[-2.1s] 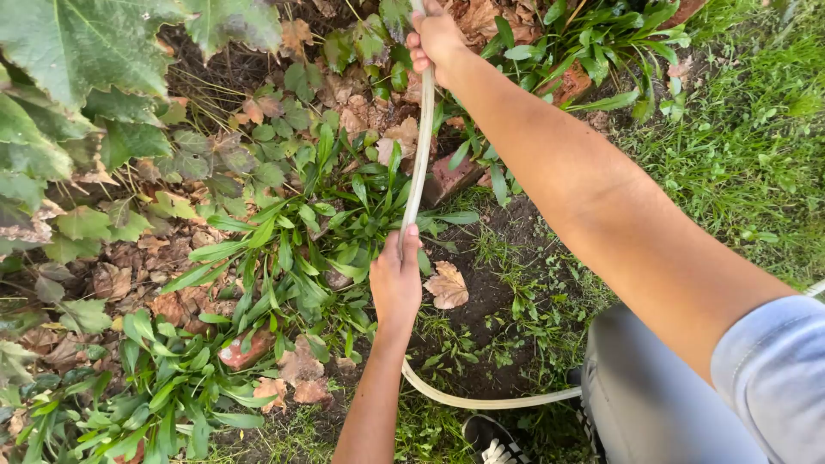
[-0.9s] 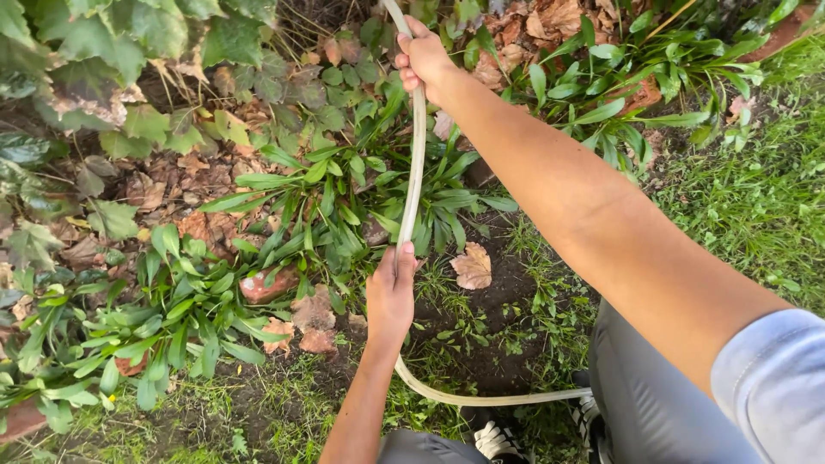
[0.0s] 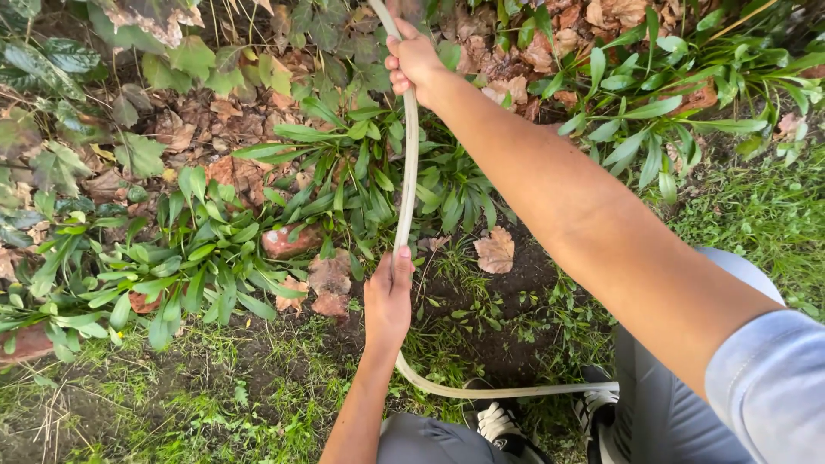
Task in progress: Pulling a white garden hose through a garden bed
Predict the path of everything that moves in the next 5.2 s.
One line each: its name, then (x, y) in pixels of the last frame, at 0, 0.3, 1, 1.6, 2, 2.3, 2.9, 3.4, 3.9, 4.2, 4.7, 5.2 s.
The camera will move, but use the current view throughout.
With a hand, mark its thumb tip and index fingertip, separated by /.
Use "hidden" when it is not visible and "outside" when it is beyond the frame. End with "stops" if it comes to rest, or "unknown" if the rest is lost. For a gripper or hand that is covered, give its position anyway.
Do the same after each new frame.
white garden hose: (409, 193) (400, 205) (420, 238) (442, 251) (448, 259) (441, 268) (392, 287) (353, 316) (342, 326) (345, 310) (349, 273) (359, 251)
left hand: (403, 253)/(415, 274) (388, 274)/(398, 298) (395, 308)/(389, 342) (402, 313)/(402, 339) (402, 319)/(404, 336) (395, 326)/(398, 342) (354, 356)/(355, 384) (325, 389)/(326, 421) (319, 405)/(324, 435) (330, 381)/(332, 414) (339, 341)/(337, 376) (347, 318)/(344, 353)
right hand: (393, 44)/(395, 21) (399, 69)/(406, 45) (444, 139)/(455, 111) (497, 158)/(512, 134) (506, 180)/(522, 155) (498, 188)/(517, 163) (432, 195)/(451, 164) (382, 217)/(401, 180) (355, 228)/(369, 190) (346, 205)/(355, 167) (345, 165)/(354, 128) (360, 139)/(370, 102)

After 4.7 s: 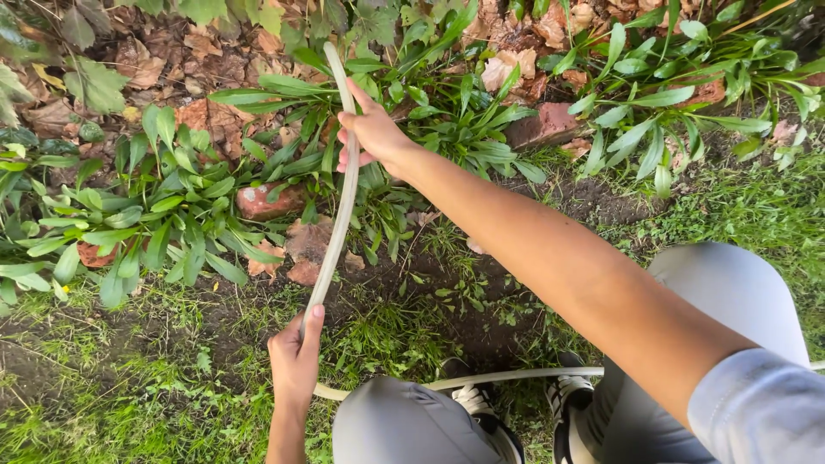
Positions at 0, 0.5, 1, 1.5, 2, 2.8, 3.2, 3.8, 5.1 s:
white garden hose: (336, 241) (350, 218) (373, 215) (382, 225) (376, 217) (408, 254) (679, 281) (587, 409) outside
left hand: (320, 313)/(315, 350) (332, 289)/(325, 327) (347, 292)/(341, 326) (353, 298)/(347, 332) (349, 288)/(342, 324) (365, 365)/(348, 444) outside outside outside
right hand: (342, 119)/(354, 78) (361, 90)/(375, 50) (395, 101)/(410, 65) (410, 119)/(423, 87) (402, 101)/(414, 70) (443, 77)/(455, 41) outside outside outside

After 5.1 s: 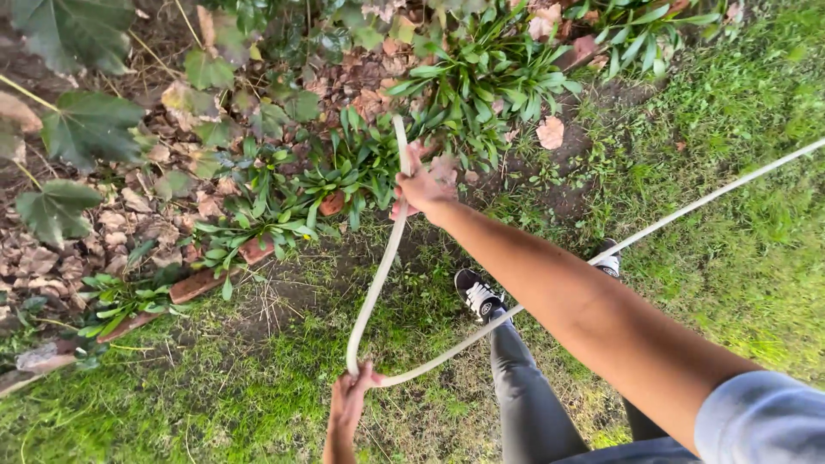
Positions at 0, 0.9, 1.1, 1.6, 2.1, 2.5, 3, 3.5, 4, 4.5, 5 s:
white garden hose: (376, 286) (485, 217) (486, 220) (383, 256) (297, 319) (260, 336) (329, 294) (344, 245) (358, 198) (376, 174) (391, 171)
left hand: (368, 368)/(379, 376) (461, 294)/(451, 299) (457, 290)/(447, 293) (350, 319)/(355, 351) (265, 387)/(278, 410) (237, 402)/(253, 419) (301, 348)/(308, 354) (317, 287)/(319, 296) (340, 233)/(341, 244) (361, 208)/(361, 219) (377, 204)/(373, 218)
right hand: (399, 177)/(414, 146) (501, 101)/(509, 71) (508, 101)/(518, 72) (427, 161)/(448, 136) (330, 235)/(351, 209) (286, 250)/(307, 225) (352, 218)/(367, 199) (369, 179)/(380, 163) (386, 122)/(387, 110) (402, 100)/(396, 93) (420, 104)/(417, 95)

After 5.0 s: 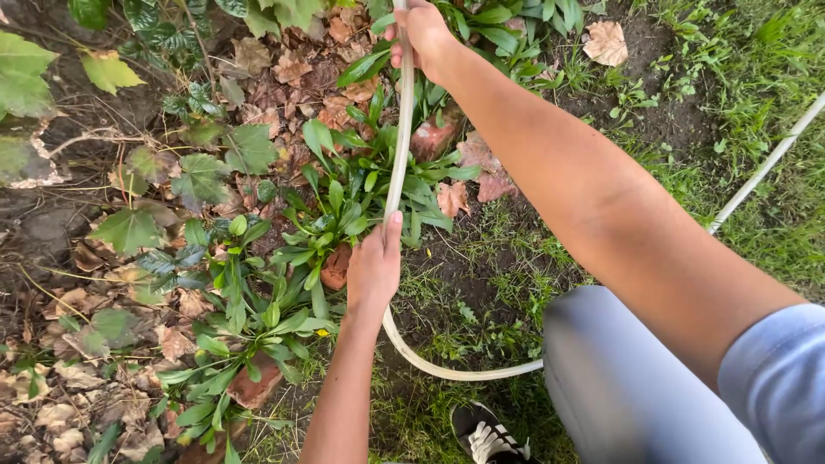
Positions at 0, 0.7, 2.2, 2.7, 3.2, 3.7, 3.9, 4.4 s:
white garden hose: (401, 155) (393, 227) (416, 227) (402, 240) (381, 263) (360, 282) (353, 287) (344, 293)
left hand: (400, 220)/(403, 251) (367, 361)/(376, 382) (381, 348)/(386, 358) (370, 364)/(375, 361) (354, 390)/(362, 411) (342, 411)/(351, 430) (338, 414)/(349, 435) (333, 424)/(346, 444)
right hand: (403, 15)/(393, 8) (384, 11)/(372, 20) (397, 12)/(399, 24) (365, 26)/(360, 42) (332, 60)/(323, 52) (291, 87)/(282, 79) (274, 94)/(265, 87) (258, 112)/(247, 90)

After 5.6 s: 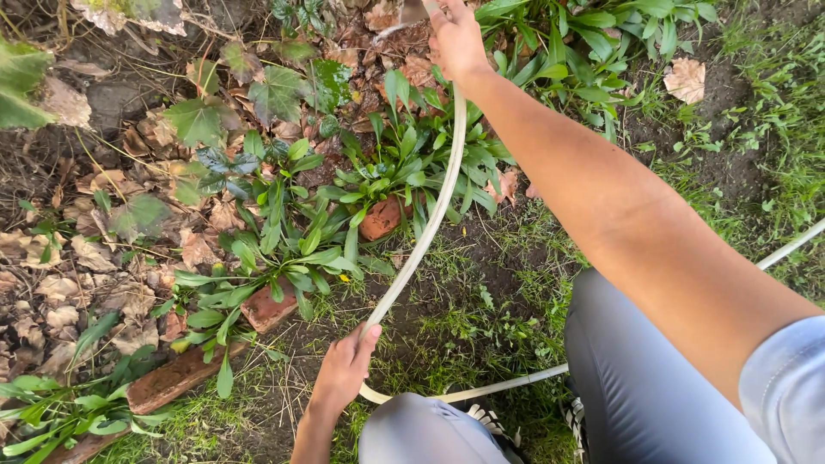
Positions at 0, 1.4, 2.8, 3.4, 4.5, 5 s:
white garden hose: (437, 215) (494, 198) (422, 220) (367, 250) (358, 253) (365, 250)
left hand: (377, 331)/(380, 340) (423, 288)/(419, 292) (366, 337)/(373, 351) (332, 373)/(344, 380) (327, 378)/(338, 391) (330, 371)/(343, 377)
right hand: (438, 15)/outside (554, 4)/(551, 5) (424, 4)/(422, 23) (319, 41)/(309, 19) (321, 51)/(305, 43) (340, 42)/(327, 28)

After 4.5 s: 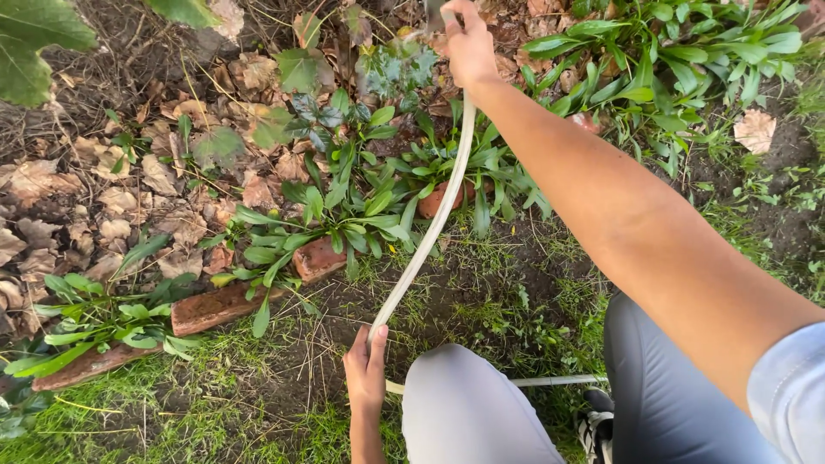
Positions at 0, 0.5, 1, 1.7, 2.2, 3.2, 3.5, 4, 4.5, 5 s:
white garden hose: (441, 217) (446, 216) (419, 230) (420, 252) (467, 267) (646, 353) (689, 352) (670, 416) outside outside
left hand: (382, 330)/(385, 347) (386, 323)/(392, 335) (367, 344)/(376, 357) (359, 365)/(365, 385) (414, 353)/(413, 366) outside outside outside outside outside
right hand: (454, 22)/(441, 12) (472, 18)/(461, 4) (418, 38)/(404, 27) (438, 99)/(434, 90) (512, 127)/(517, 108) (663, 82)/(652, 60) (726, 56)/(705, 35) (731, 70)/(709, 43) (577, 94)/(584, 67) (345, 203)/(409, 149)

